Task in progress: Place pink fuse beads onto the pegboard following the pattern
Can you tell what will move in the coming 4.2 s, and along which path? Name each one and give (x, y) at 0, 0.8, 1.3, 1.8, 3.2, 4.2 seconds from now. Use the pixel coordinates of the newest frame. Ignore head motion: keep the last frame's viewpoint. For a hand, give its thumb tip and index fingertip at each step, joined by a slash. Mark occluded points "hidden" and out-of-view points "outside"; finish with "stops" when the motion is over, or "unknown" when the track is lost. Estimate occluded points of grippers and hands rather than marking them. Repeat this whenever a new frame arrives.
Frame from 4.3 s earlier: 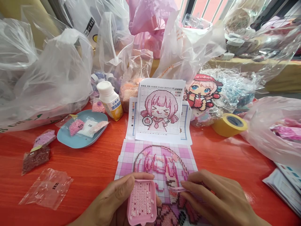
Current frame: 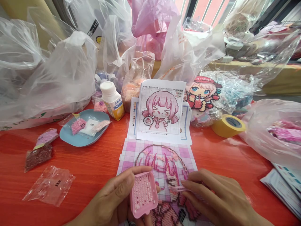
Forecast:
small pink bead tray: (144, 193) (154, 207) (154, 208) (153, 205) (143, 193) (151, 202)
pink plastic tweezers: (181, 188) (177, 207) (178, 205) (179, 203) (181, 190) (178, 202)
left hand: (136, 171)/(151, 171) (146, 194)/(157, 186) (147, 196)/(156, 187) (144, 193)/(155, 183) (135, 173)/(149, 169) (143, 190)/(155, 175)
right hand: (190, 189)/(185, 185) (195, 202)/(183, 199) unknown

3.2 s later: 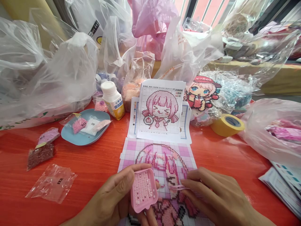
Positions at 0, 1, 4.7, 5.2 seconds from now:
small pink bead tray: (143, 190) (152, 198) (153, 201) (148, 193)
pink plastic tweezers: (180, 187) (178, 198) hidden (187, 174)
left hand: (135, 170)/(149, 167) (144, 187)/(155, 173) (148, 193)/(158, 178) (139, 176)/(153, 169)
right hand: (188, 189)/(184, 185) (199, 197)/(185, 192) unknown

